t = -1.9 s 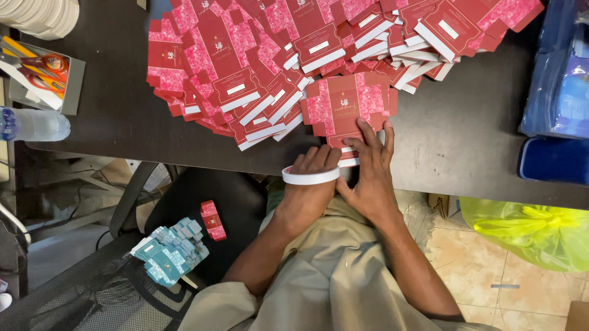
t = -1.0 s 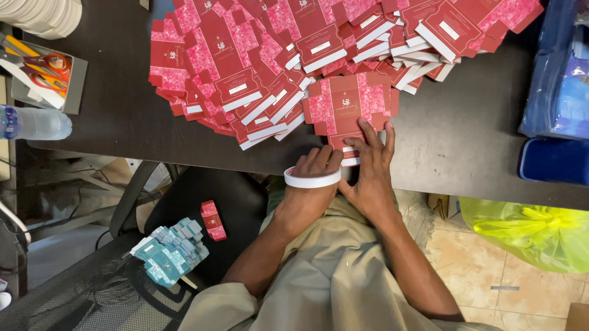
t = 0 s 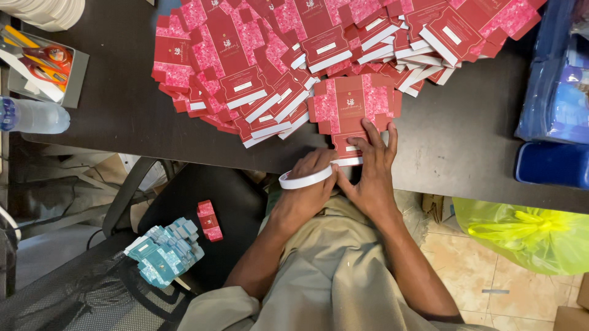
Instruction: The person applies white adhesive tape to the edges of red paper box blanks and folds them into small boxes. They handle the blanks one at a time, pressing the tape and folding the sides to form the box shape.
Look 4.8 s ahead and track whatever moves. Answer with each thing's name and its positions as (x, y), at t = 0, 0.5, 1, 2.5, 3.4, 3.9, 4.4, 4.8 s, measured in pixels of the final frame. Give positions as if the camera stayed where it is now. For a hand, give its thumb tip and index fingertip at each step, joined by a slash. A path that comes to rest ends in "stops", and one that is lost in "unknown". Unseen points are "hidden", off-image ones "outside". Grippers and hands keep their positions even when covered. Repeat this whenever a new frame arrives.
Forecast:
white tape roll: (306, 178) (303, 181) (301, 191) (309, 187) (316, 193) stops
red paper box blank: (351, 116) (352, 114) (353, 118) (377, 112) (407, 143) (404, 145) (393, 140) (388, 142)
left hand: (336, 166)/(338, 160) (330, 165)/(332, 156) (332, 170)/(338, 166) (348, 165)/(355, 161) (348, 163)/(354, 158) (349, 165)/(354, 161) (345, 165)/(349, 164) (344, 163)/(347, 167)
right hand: (334, 165)/(350, 139) (335, 168)/(347, 139) (349, 168)/(352, 143) (378, 161)/(397, 141) (366, 156)/(372, 160) (367, 155)/(376, 152) (361, 156)/(364, 156) (361, 153)/(364, 151)

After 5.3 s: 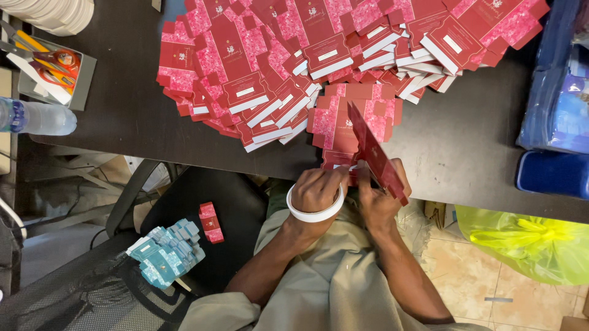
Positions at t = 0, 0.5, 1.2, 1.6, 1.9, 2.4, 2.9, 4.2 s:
white tape roll: (315, 203) (315, 205) (315, 206) (314, 205) (313, 203) (307, 194) (305, 184) (310, 172)
red paper box blank: (375, 156) (354, 165) (353, 165) (354, 163) (365, 154) (367, 129) (361, 127) (360, 127)
left hand: (345, 173)/(344, 174) (341, 177)/(341, 174) (337, 182)/(339, 175) (337, 180)/(339, 176) (337, 179)/(342, 173) (336, 176)/(342, 173) (338, 167)/(343, 162) (345, 165)/(353, 161)
right hand: (361, 160)/(365, 169) (360, 165)/(358, 172) (362, 168)/(358, 174) (360, 168)/(357, 176) (354, 161)/(358, 163) (367, 164)/(410, 142) (337, 176)/(345, 166) (340, 174)/(350, 172)

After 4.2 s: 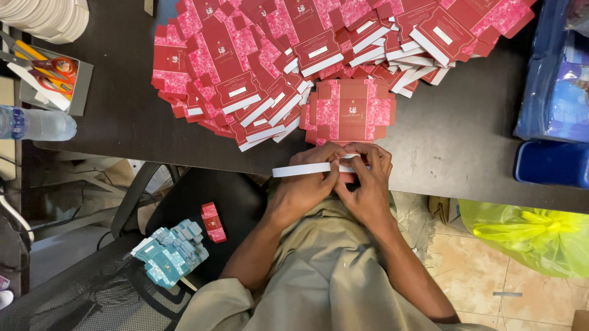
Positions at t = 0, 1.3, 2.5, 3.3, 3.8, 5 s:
white tape roll: (303, 169) (327, 168) (318, 169) (288, 165) (289, 168) (292, 171)
left hand: (337, 161)/(346, 156) (369, 163)/(381, 159) (359, 161)/(370, 162) (326, 161)/(326, 157) stops
right hand: (333, 170)/(343, 168) (347, 175)/(352, 161) (346, 171)/(357, 155) (360, 162)/(350, 152) (360, 162)/(349, 152) (350, 161)/(348, 153)

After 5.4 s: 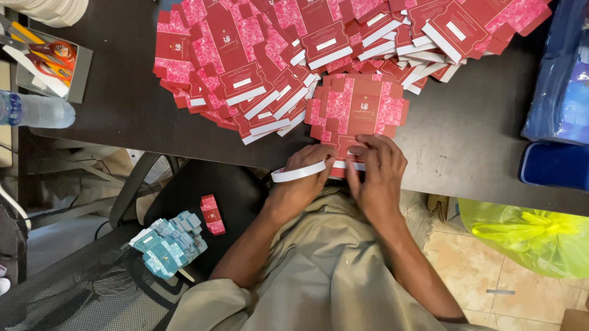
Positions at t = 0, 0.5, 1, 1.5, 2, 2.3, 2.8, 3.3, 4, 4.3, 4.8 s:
white tape roll: (298, 172) (290, 180) (268, 199) (265, 196) (281, 191) (291, 183) (306, 175) (303, 184) (330, 189) (325, 174) (328, 175)
red paper box blank: (362, 120) (362, 121) (363, 117) (385, 99) outside stops
red paper box blank: hidden hidden hidden (344, 127) (344, 127) (349, 123) (359, 114) (364, 111) stops
stack of red box blanks: hidden hidden hidden hidden hidden (348, 125) (360, 116) (366, 112) hidden hidden hidden
left hand: (333, 160)/(338, 157) (319, 167)/(320, 168) (295, 186)/(299, 180) (293, 176)/(306, 173) (322, 181)/(315, 165) (331, 180)/(325, 157) (343, 165)/(335, 144) (339, 174)/(348, 158) (376, 173)/(373, 168) (367, 161)/(365, 153) (365, 162)/(364, 157)
right hand: (346, 160)/(350, 151) (332, 159)/(345, 151) (343, 163)/(345, 145) (425, 143)/(413, 138) (437, 131)/(458, 102) (358, 185)/(379, 146) (367, 166)/(383, 145) (394, 167)/(390, 158) (399, 169)/(405, 166) (393, 160)/(385, 153) (389, 159)/(384, 154)

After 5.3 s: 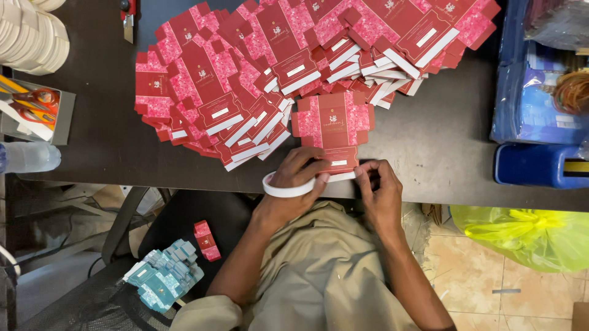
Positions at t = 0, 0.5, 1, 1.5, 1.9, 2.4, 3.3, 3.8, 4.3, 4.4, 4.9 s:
white tape roll: (290, 186) (276, 180) (277, 181) (276, 182) (280, 194) (253, 197) (263, 205) (262, 213) (283, 213) (289, 216) (286, 202)
red paper box blank: (334, 131) (333, 131) (333, 131) (331, 130) (334, 132) (331, 133) (332, 135) (484, 104) (421, 11) stops
left hand: (328, 174)/(329, 168) (308, 170)/(323, 164) (307, 171)/(323, 163) (308, 168)/(322, 161) (304, 194)/(324, 166) (285, 190)/(306, 174) (295, 196)/(315, 189) (300, 200)/(306, 177) (321, 201)/(332, 183) (333, 200)/(335, 192) (330, 184)/(327, 175)
right hand: (358, 168)/(363, 169) (357, 166)/(363, 168) (356, 168)/(363, 167) (317, 167)/(327, 153) (319, 171)/(328, 155) (342, 170)/(340, 164) (337, 175)/(333, 168) (520, 134)/(513, 115) (337, 196)/(336, 186) (355, 192)/(358, 181) (354, 184)/(362, 169)

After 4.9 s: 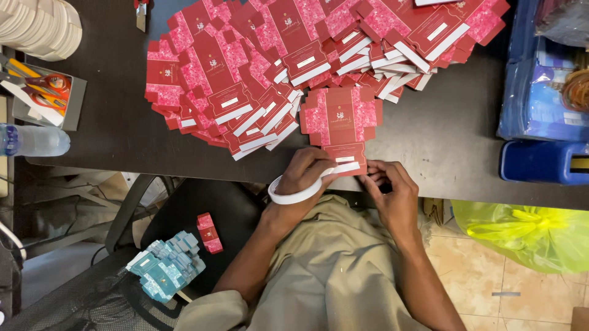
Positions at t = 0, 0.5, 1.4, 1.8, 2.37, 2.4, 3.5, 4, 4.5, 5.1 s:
white tape roll: (294, 190) (304, 183) (308, 184) (290, 171) (287, 171) (287, 171) (277, 176) (265, 188) (280, 204) (300, 194)
red paper box blank: (341, 127) (341, 125) (342, 125) (342, 125) (341, 125) (341, 125) (340, 125) (340, 121) (236, 46) (236, 46)
left hand: (339, 173)/(336, 165) (340, 169)/(338, 162) (342, 171)/(341, 165) (326, 165)/(333, 161) (317, 166)/(330, 163) (316, 166)/(330, 162) (304, 180)/(328, 160) (295, 182)/(315, 173) (292, 204)/(289, 151) (341, 180)/(338, 172)
right hand: (361, 175)/(370, 161) (358, 171)/(365, 160) (368, 167)/(366, 161) (363, 162)/(368, 163) (361, 162)/(367, 165) (361, 162)/(367, 165) (337, 176)/(340, 144) (365, 151)/(365, 155) (323, 148)/(312, 129) (375, 168)/(371, 160)

